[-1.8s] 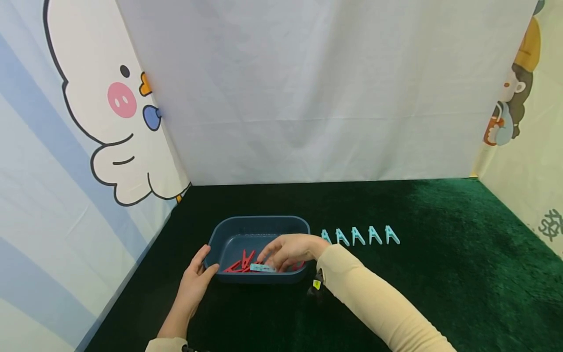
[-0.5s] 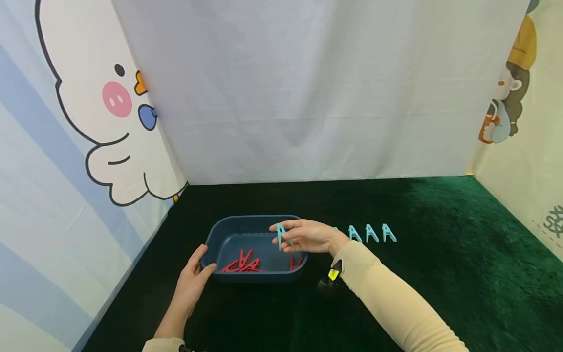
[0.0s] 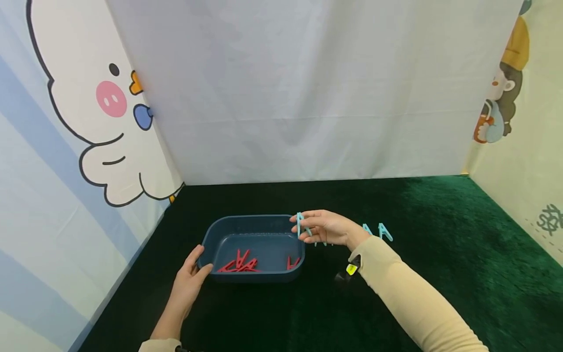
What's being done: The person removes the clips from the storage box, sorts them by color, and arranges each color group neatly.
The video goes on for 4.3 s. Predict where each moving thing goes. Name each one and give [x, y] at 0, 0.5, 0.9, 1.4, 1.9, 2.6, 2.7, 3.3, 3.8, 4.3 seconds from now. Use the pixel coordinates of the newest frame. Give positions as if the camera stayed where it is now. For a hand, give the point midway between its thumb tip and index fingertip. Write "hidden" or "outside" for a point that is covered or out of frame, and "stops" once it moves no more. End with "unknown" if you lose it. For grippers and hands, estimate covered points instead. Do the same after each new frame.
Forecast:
light blue clothespin: [302, 224] [318, 215] [336, 211] [361, 207] [381, 208] [398, 221] [400, 222] [399, 227] stops
right hand: [292, 218] [307, 210] [325, 206] [352, 203] [370, 204] [387, 216] [388, 217] [388, 222] stops

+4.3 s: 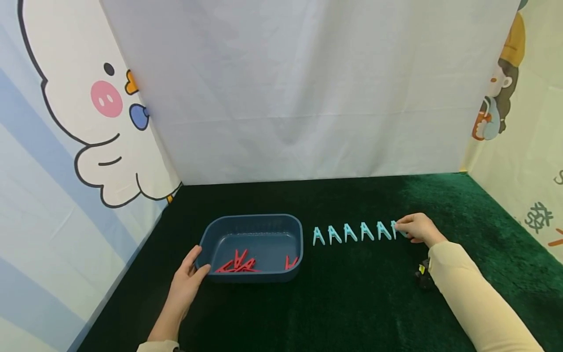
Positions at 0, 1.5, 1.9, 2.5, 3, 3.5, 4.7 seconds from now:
red clothespin: [290, 263] [290, 263] [290, 263] [290, 263] [290, 263] [290, 263] [268, 259]
right hand: [384, 223] [334, 186] [311, 190] [277, 218] [264, 240] [256, 253] [252, 246]

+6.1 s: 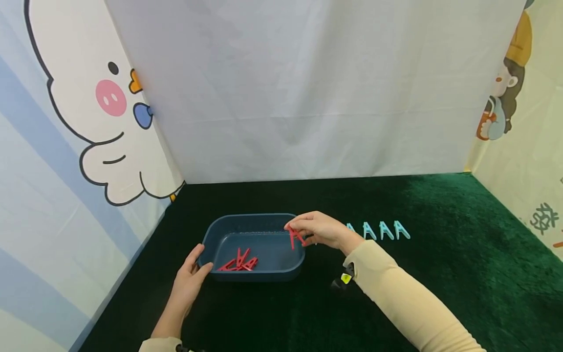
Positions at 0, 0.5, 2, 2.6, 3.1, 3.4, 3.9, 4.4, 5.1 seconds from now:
red clothespin: [296, 236] [309, 237] [324, 258] stops
right hand: [284, 223] [301, 225] [315, 247] [315, 249] [314, 233] [308, 221] [284, 220] [269, 232] [253, 258]

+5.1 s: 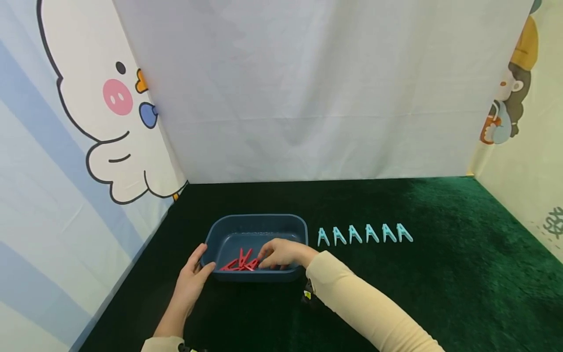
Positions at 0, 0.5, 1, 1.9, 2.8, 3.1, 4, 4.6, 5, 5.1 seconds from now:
red clothespin: [250, 267] [251, 267] [251, 264] [269, 244] [314, 234] [322, 235] [343, 247] [345, 257] stops
right hand: [256, 259] [253, 267] [255, 265] [271, 242] [309, 225] [318, 225] [332, 231] [335, 243] stops

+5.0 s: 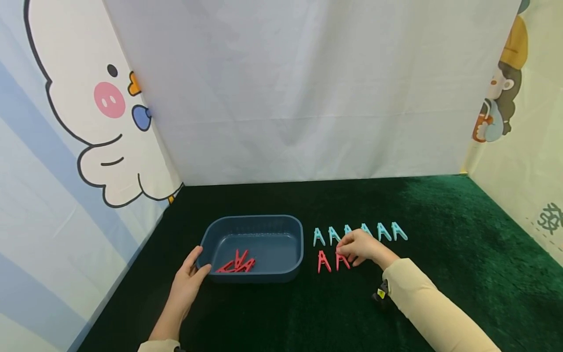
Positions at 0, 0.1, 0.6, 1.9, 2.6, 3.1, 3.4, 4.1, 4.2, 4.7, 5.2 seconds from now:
red clothespin: [248, 265] [248, 265] [248, 265] [248, 265] [248, 265] [248, 265] [244, 269] [245, 270] [245, 269] [242, 261] [263, 249]
right hand: [330, 246] [331, 246] [328, 235] [270, 225] [249, 242] [246, 257] [246, 263] [245, 268] [246, 267] [246, 257] [264, 243]

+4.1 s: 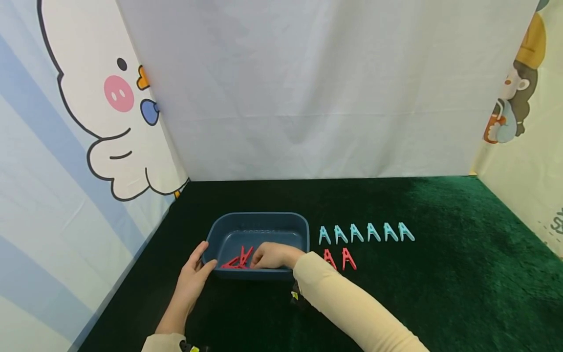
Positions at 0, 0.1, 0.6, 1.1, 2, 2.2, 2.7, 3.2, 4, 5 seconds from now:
red clothespin: [251, 267] [251, 266] [248, 258] [269, 247] [307, 232] [317, 229] [333, 229] [351, 230] [362, 238] [364, 254]
right hand: [251, 265] [251, 264] [252, 253] [270, 241] [304, 226] [314, 222] [330, 221] [340, 224] [351, 231] [352, 245]

